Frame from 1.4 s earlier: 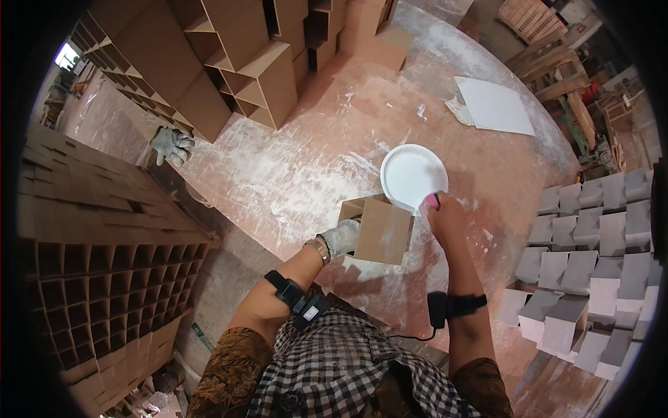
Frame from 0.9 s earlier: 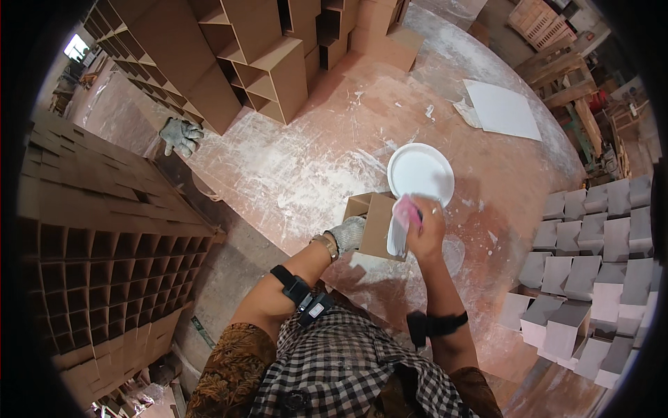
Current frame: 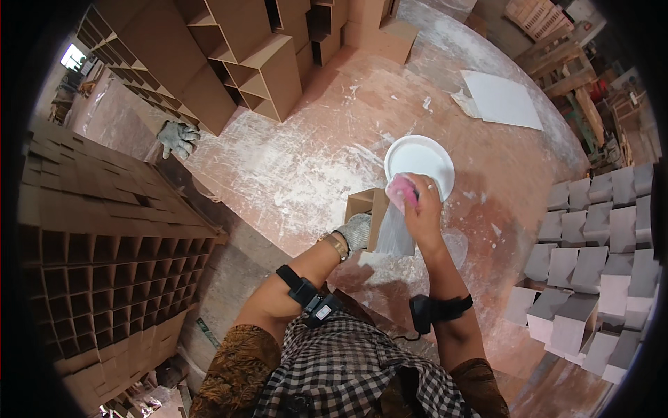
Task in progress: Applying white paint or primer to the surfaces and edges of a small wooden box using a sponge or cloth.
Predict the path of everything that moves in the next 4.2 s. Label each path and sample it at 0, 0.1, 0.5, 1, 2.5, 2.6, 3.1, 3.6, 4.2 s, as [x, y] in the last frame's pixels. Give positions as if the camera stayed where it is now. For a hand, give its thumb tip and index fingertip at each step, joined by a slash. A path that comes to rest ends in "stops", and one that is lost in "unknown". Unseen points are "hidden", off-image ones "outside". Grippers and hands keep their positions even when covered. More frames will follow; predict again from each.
pink sponge cloth: [402, 191] [389, 226] [401, 209] [399, 227] [415, 265] [414, 261] [415, 260] [414, 264] [413, 223]
left hand: [382, 237]/[385, 226] [382, 237]/[385, 226] [390, 238]/[391, 229] [402, 244]/[404, 233] [387, 243]/[389, 229] [384, 244]/[386, 229] [378, 247]/[384, 228] [382, 246]/[388, 230] [390, 241]/[391, 228]
right hand: [406, 201]/[404, 183] [396, 232]/[392, 216] [406, 218]/[404, 204] [405, 230]/[405, 215] [420, 258]/[420, 245] [420, 256]/[421, 243] [422, 253]/[424, 239] [421, 258]/[420, 245] [414, 226]/[417, 209]

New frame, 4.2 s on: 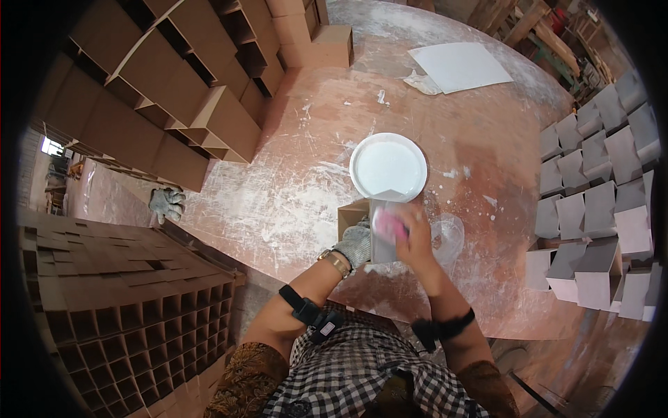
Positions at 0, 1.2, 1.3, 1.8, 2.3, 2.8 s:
small wooden box: [372, 229] [372, 235] [368, 237] [355, 245] stops
pink sponge cloth: [389, 225] [440, 263] [438, 263] [380, 236] [379, 246] [377, 234]
left hand: [385, 244]/[383, 231] [381, 245]/[377, 229] [379, 246]/[375, 230] [361, 255]/[361, 246] stops
right hand: [392, 227]/[390, 210] [436, 266]/[437, 252] [436, 263]/[437, 248] [391, 242]/[379, 222] [388, 256]/[380, 237] [383, 239]/[376, 218]

